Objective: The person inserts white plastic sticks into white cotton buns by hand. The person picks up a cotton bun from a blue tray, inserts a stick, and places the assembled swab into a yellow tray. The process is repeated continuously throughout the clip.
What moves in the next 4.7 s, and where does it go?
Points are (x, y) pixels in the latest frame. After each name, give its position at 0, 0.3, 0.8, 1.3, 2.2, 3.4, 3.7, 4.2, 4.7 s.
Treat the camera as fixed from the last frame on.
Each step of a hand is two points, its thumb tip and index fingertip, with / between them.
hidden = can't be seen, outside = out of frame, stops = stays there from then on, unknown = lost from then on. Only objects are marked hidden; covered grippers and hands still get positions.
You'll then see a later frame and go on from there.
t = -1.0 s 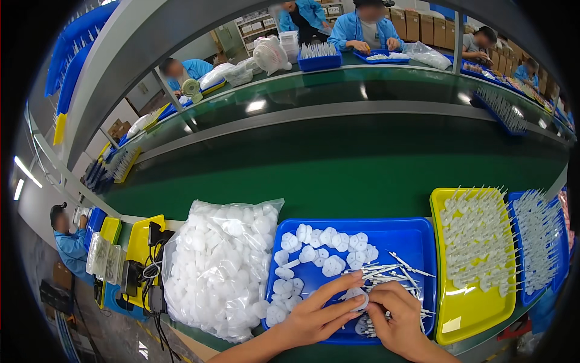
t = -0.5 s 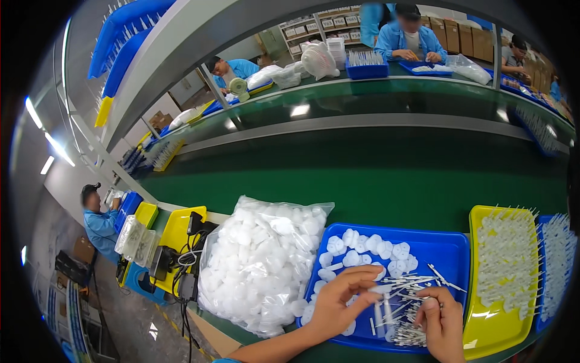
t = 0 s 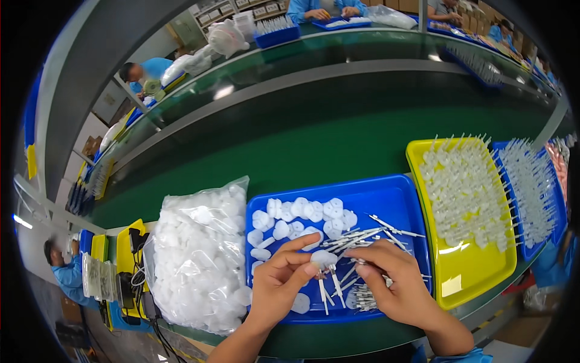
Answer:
white round bun with sticks attached: (324, 260) (325, 268) (324, 269) (325, 272) (330, 280) (334, 280) stops
white plastic stick: (357, 261) (346, 271) (346, 273) (356, 273) (343, 280) hidden hidden hidden hidden
left hand: (312, 267)/(317, 256) (315, 274)/(317, 267) (319, 283)/(316, 267) (318, 281)/(317, 267) (324, 292)/(331, 278) (333, 294)/(337, 274) (334, 293)/(335, 277) (337, 296)/(339, 278) (338, 295)/(341, 273)
right hand: (361, 269)/(351, 253) (353, 278)/(340, 257) (348, 282)/(351, 273) (348, 279)/(354, 271) (346, 283)/(352, 279) (349, 283)/(351, 277) stops

